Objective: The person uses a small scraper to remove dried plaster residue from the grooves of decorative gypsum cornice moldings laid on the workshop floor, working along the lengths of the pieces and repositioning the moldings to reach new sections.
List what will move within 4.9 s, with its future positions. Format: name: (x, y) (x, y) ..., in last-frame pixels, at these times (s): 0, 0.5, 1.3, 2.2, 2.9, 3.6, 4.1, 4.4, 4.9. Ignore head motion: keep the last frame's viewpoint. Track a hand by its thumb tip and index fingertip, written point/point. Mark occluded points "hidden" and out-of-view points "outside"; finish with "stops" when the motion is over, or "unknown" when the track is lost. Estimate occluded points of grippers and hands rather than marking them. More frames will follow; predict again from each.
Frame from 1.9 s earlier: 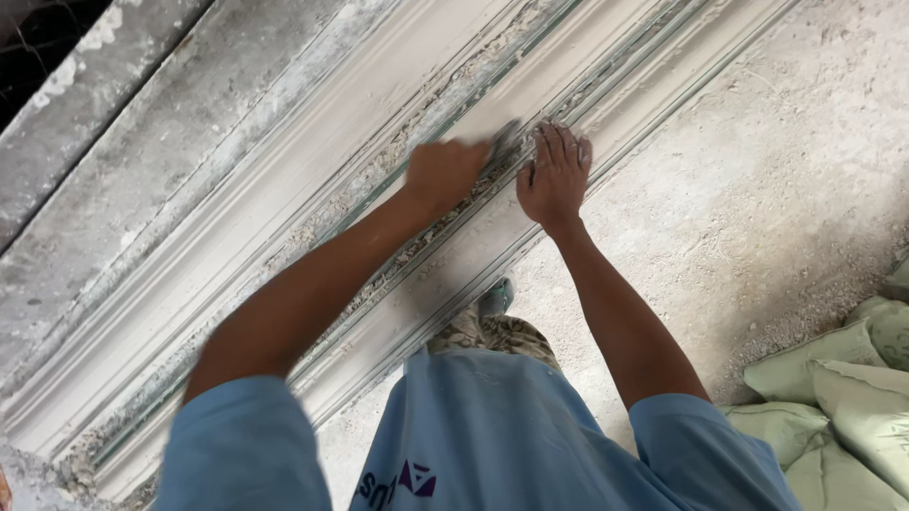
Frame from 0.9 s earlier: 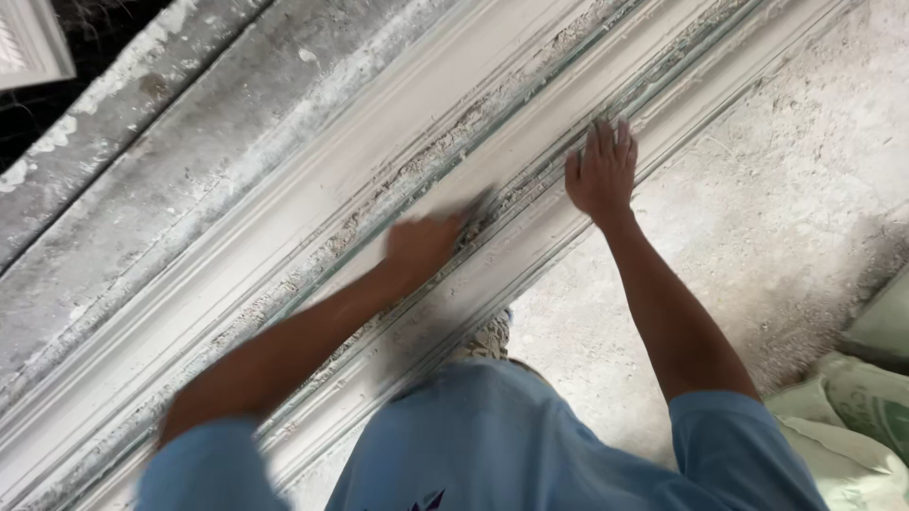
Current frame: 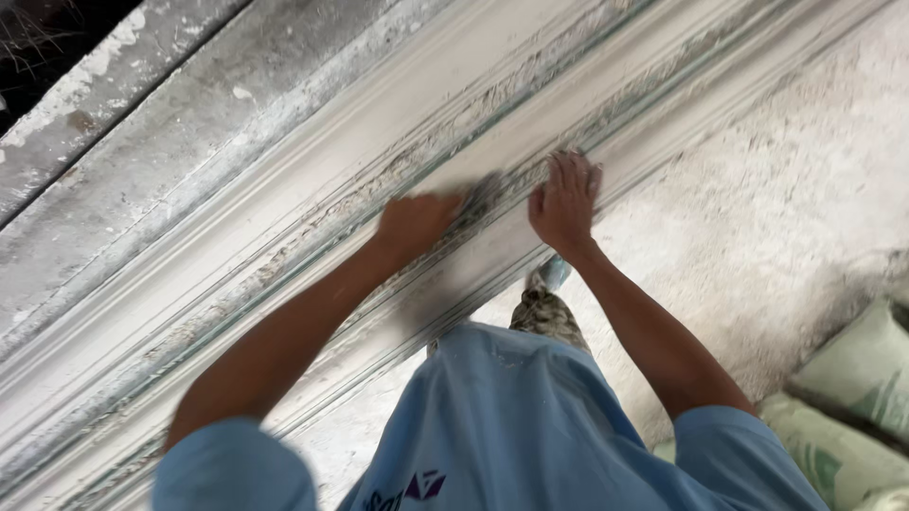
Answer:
small metal scraper with purple handle: (472, 199) (524, 181) (516, 169) (622, 89) (626, 99) (664, 75) (731, 25) (688, 54) outside
left hand: (453, 215)/(457, 203) (503, 199)/(507, 179) (494, 190)/(502, 169) (594, 117)/(611, 90) (589, 137)/(608, 106) (666, 94)/(667, 72) (708, 60)/(714, 29) (666, 85)/(685, 48) (779, 7)/outside
right hand: (545, 184)/(554, 154) (628, 108)/(648, 72) (628, 118)/(651, 84) (634, 115)/(659, 74) (743, 68)/(759, 33) outside (766, 2)/outside outside outside

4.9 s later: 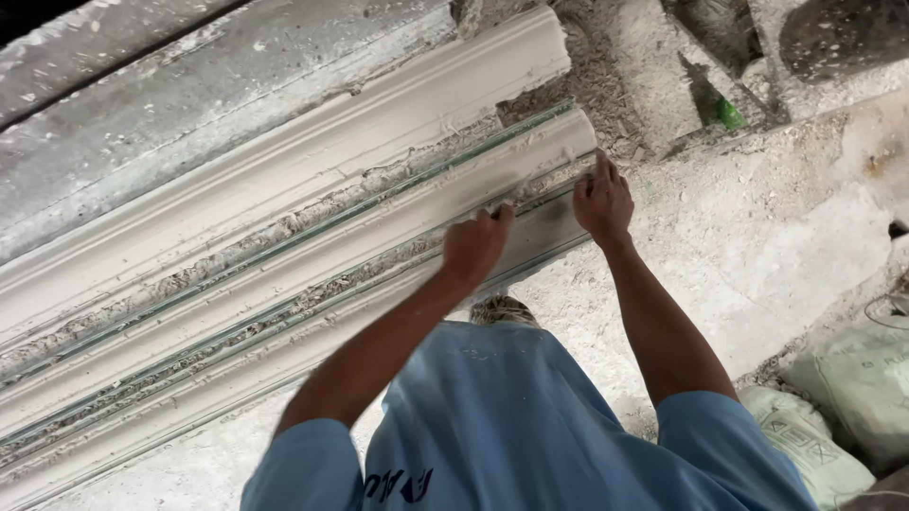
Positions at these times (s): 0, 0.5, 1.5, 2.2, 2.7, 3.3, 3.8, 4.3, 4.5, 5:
small metal scraper with purple handle: (506, 207) (540, 199) (549, 204) (567, 192) (561, 196) (309, 336) (185, 500) outside outside outside
left hand: (485, 230)/(490, 205) (530, 215)/(535, 189) (542, 229)/(547, 198) (555, 221)/(560, 191) (560, 219)/(563, 194) (333, 350)/(314, 346) (196, 496)/(212, 491) outside outside outside
right hand: (584, 172)/(602, 142) (578, 177)/(597, 146) (585, 177)/(601, 154) (581, 183)/(602, 153) (584, 173)/(603, 146) (456, 217)/(458, 215) (222, 498)/(186, 488) outside outside outside

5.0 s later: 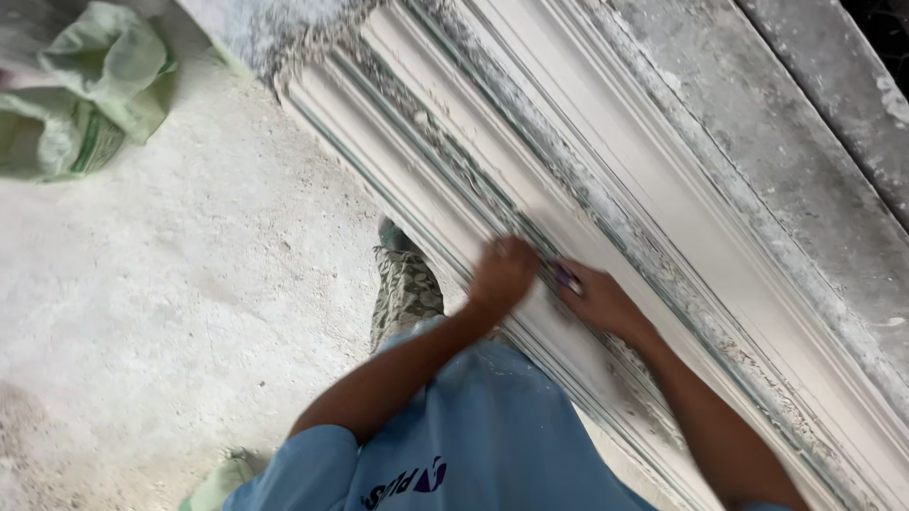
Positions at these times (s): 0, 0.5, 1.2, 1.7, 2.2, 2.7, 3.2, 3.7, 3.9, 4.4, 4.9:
small metal scraper with purple handle: (554, 268) (437, 164) (433, 159) (415, 151) (421, 159) (502, 225) (556, 280) (601, 337) (612, 338) (675, 409) (656, 384)
left hand: (522, 269)/(523, 248) (413, 163)/(410, 155) (400, 149)/(396, 136) (410, 166)/(424, 172) (385, 151)/(407, 141) (482, 211)/(497, 214) (543, 264)/(549, 263) (586, 319)/(596, 321) (602, 331)/(603, 325) (670, 395)/(672, 390) (645, 368)/(658, 375)
right hand: (558, 287)/(552, 258) (444, 181)/(438, 157) (431, 170)/(426, 145) (405, 188)/(418, 161) (542, 354)/(590, 373) (544, 357)/(604, 392) (546, 361)/(606, 405) (548, 356)/(611, 403) (544, 353)/(608, 400) (538, 343)/(591, 378) (655, 468)/(693, 508)

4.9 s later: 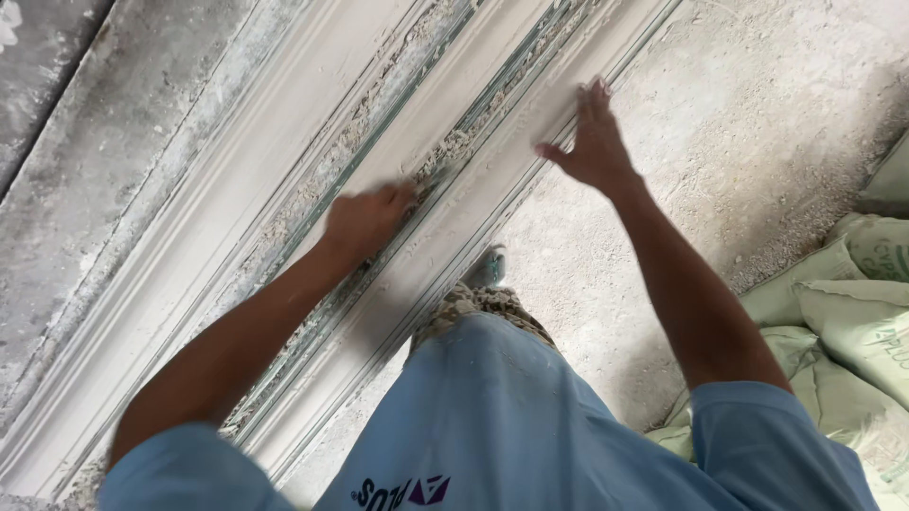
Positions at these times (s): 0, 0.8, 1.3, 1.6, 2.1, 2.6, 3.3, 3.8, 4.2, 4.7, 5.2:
small metal scraper with purple handle: (423, 186) outside outside outside outside outside outside outside (587, 197) (566, 173) (472, 363)
left hand: (403, 207)/(412, 185) outside outside outside outside outside outside outside (611, 171)/(590, 190) (579, 184)/(569, 174) (490, 354)/(467, 373)
right hand: (538, 151)/(592, 85) (525, 174)/(558, 118) (663, 3)/outside outside outside outside outside outside outside (540, 103)/(524, 109) (421, 285)/(425, 268)

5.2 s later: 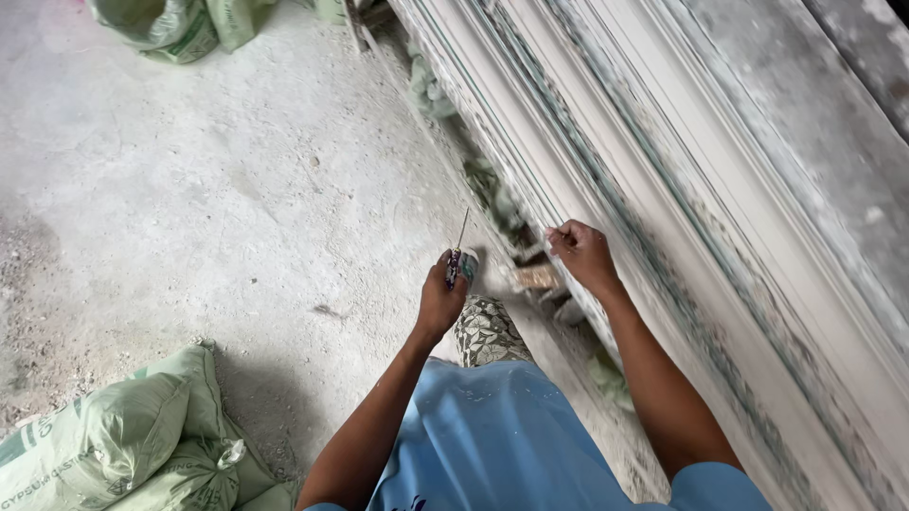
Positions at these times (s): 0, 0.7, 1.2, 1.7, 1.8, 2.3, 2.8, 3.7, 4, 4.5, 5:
small metal scraper with purple handle: (457, 253) (417, 57) (420, 63) (393, 18) (406, 45) (388, 13) outside (386, 38) (400, 39) (410, 48) (427, 66)
left hand: (461, 272)/(448, 245) (431, 78)/(409, 51) (427, 84)/(412, 67) (407, 54)/(394, 41) (410, 56)/(396, 45) (393, 31)/(387, 27) outside (360, 35)/(377, 42) (370, 27)/(383, 33) (381, 37)/(396, 45) (403, 69)/(419, 79)
right hand: (548, 233)/(555, 242) (459, 72)/(458, 51) (444, 41)/(445, 18) (448, 51)/(451, 29) (449, 52)/(451, 31) (451, 57)/(454, 38) (452, 56)/(453, 35) (449, 67)/(453, 47) (487, 140)/(500, 127) (483, 200)/(522, 211) (490, 198)/(530, 209)

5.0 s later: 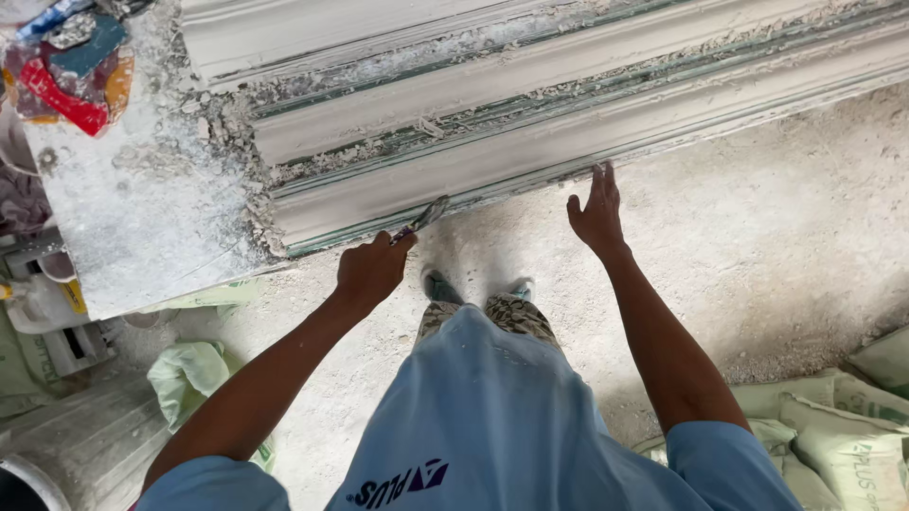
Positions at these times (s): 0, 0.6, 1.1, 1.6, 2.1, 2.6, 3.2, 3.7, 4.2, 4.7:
small metal scraper with purple handle: (418, 223) (460, 213) (476, 199) (529, 188) (564, 184) (609, 172) (701, 138) (670, 150) (684, 145) (758, 124)
left hand: (417, 250)/(427, 235) (450, 238)/(465, 220) (449, 225)/(458, 215) (494, 218)/(504, 207) (541, 216)/(553, 200) (604, 195)/(612, 183) (679, 161)/(691, 147) (653, 170)/(658, 157) (669, 171)/(675, 158) (739, 152)/(748, 136)
right hand: (568, 195)/(596, 158) (581, 213)/(588, 190) (653, 176)/(660, 153) (665, 141)/(686, 110) (677, 150)/(684, 119) (702, 153)/(690, 121) (780, 117)/(790, 94) (797, 108)/(844, 77) (807, 117)/(843, 86) (799, 132)/(822, 100)

